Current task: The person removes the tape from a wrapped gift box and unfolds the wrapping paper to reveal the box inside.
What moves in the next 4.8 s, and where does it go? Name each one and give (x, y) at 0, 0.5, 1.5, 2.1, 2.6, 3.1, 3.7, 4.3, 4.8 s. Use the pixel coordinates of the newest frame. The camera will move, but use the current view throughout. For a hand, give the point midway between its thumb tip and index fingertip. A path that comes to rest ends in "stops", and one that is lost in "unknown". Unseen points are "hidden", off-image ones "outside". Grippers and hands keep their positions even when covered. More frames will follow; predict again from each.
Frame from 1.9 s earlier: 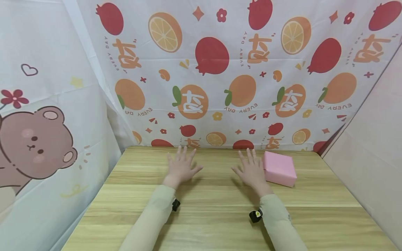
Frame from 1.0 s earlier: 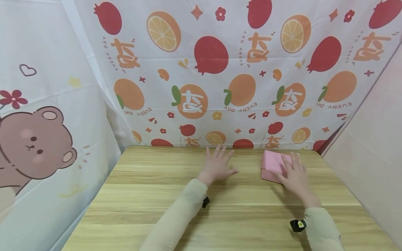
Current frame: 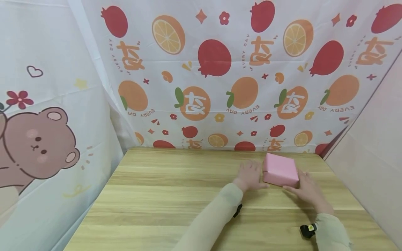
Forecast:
pink wrapped gift box: (281, 170) (281, 170) (277, 173) (268, 175) (258, 177) (246, 179) (232, 180) stops
left hand: (256, 175) (260, 180) (255, 184) (246, 187) (235, 187) (222, 190) (208, 192) (204, 182) (202, 164)
right hand: (280, 177) (279, 176) (273, 180) (266, 183) (258, 185) (245, 186) (232, 186) (233, 177) (231, 169)

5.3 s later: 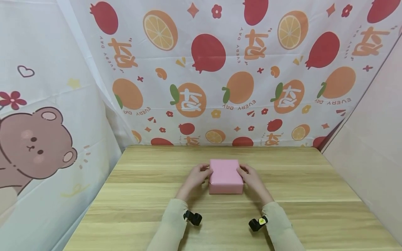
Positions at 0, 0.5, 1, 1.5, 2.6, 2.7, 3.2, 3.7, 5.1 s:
pink wrapped gift box: (225, 176) (225, 173) (224, 168) (225, 164) (226, 166) (226, 167) (225, 169) stops
left hand: (201, 168) (201, 165) (201, 160) (201, 160) (203, 165) (203, 165) (202, 173) (201, 178) (200, 171)
right hand: (228, 167) (227, 164) (227, 160) (230, 161) (230, 164) (231, 165) (229, 171) (229, 178) (224, 163)

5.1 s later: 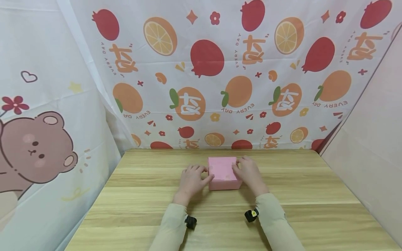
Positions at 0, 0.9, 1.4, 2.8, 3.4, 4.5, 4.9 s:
right hand: (224, 165) (224, 165) (226, 165) (237, 168) (230, 165) (237, 163) (236, 162)

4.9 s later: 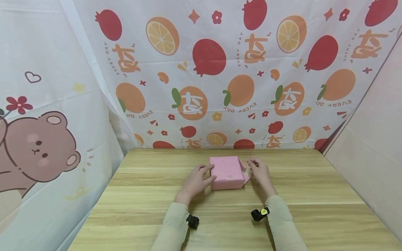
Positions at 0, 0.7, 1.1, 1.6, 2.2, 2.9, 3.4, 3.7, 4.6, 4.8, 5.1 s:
right hand: (238, 162) (238, 163) (234, 165) (229, 166) (225, 168) (226, 167) (228, 167) (229, 167) (233, 167) stops

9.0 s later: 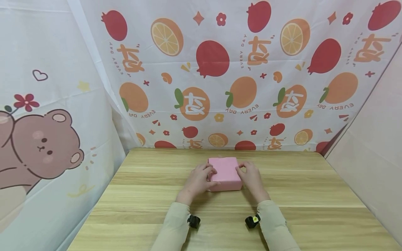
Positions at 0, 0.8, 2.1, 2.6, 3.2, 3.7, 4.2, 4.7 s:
left hand: (207, 179) (207, 179) (207, 179) (207, 179) (207, 178) (207, 178) (207, 175) (205, 167)
right hand: (227, 168) (228, 169) (233, 168) (236, 169) (239, 171) (242, 172) (247, 169) (239, 162)

